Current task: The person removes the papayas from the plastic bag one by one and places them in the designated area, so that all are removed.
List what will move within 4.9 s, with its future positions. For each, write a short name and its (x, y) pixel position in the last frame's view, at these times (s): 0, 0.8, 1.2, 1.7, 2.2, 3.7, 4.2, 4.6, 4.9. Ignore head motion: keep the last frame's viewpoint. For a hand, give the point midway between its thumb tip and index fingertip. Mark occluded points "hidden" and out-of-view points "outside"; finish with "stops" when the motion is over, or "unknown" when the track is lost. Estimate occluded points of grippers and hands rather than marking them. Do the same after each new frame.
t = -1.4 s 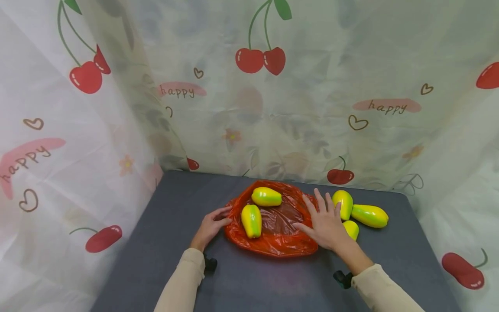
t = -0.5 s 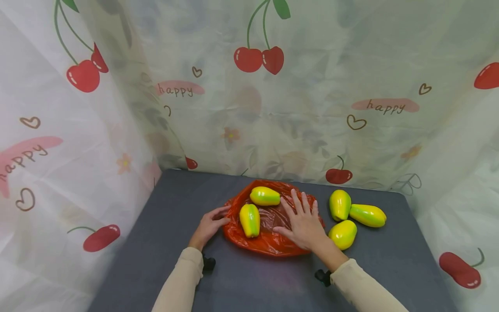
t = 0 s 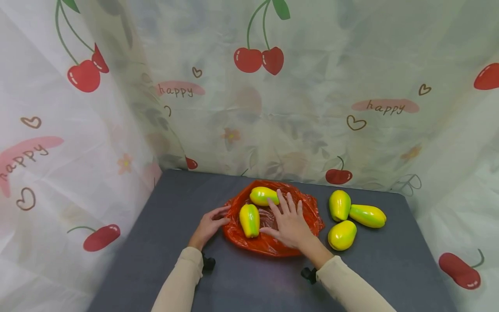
yellow-green papaya: (249, 220) (249, 220) (249, 220) (248, 220) (248, 220) (251, 216) (259, 213) (267, 212) (273, 212)
right hand: (265, 212) (248, 216) (245, 214) (243, 213) (242, 214) (247, 210) (254, 208) (262, 207) (268, 207)

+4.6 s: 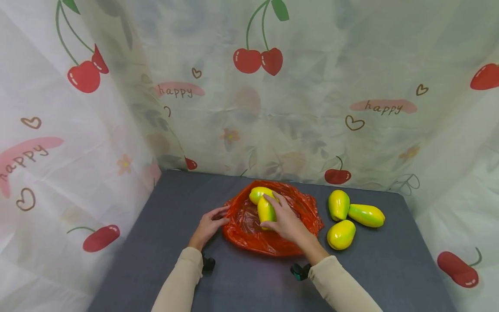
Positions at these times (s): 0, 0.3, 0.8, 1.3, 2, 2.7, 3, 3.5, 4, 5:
yellow-green papaya: (267, 212) (273, 212) (284, 210) (299, 209) (322, 209) (354, 215) (361, 219) (366, 228) (367, 236) (363, 240)
right hand: (262, 207) (267, 207) (279, 206) (293, 204) (316, 204) (347, 210) (354, 213) (359, 222) (360, 229) (358, 232)

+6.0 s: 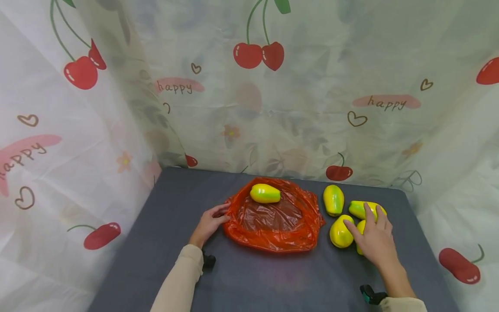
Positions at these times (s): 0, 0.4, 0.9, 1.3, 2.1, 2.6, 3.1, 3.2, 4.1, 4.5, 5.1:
right hand: (352, 210) (332, 202) (308, 200) unknown

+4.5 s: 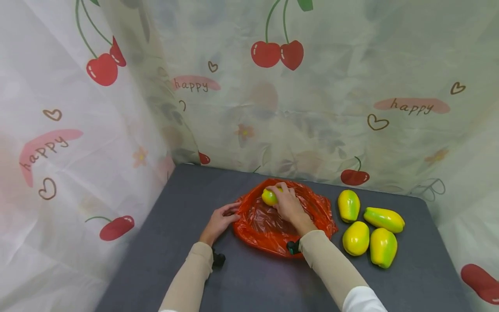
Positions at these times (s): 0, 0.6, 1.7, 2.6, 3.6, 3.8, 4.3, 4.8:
yellow-green papaya: (274, 197) (276, 197) (282, 196) (295, 199) (315, 202) (320, 203) (329, 205) (340, 209)
right hand: (269, 194) (271, 192) (278, 193) (291, 195) (311, 197) (316, 197) (325, 200) (335, 204)

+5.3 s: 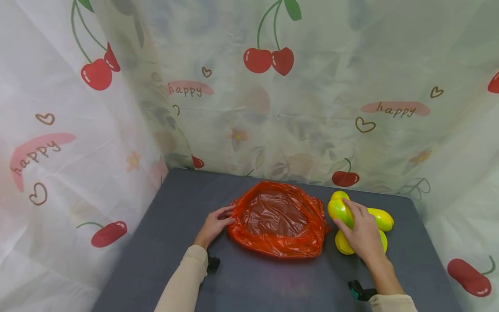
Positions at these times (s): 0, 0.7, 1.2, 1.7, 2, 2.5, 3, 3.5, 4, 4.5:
yellow-green papaya: (341, 213) (356, 218) (365, 221) (376, 223) (384, 228) (395, 233) (401, 240) (403, 246) (401, 251) (398, 254)
right hand: (336, 208) (351, 212) (361, 214) (372, 216) (379, 219) (391, 224) (398, 230) (399, 237) (397, 241) (393, 244)

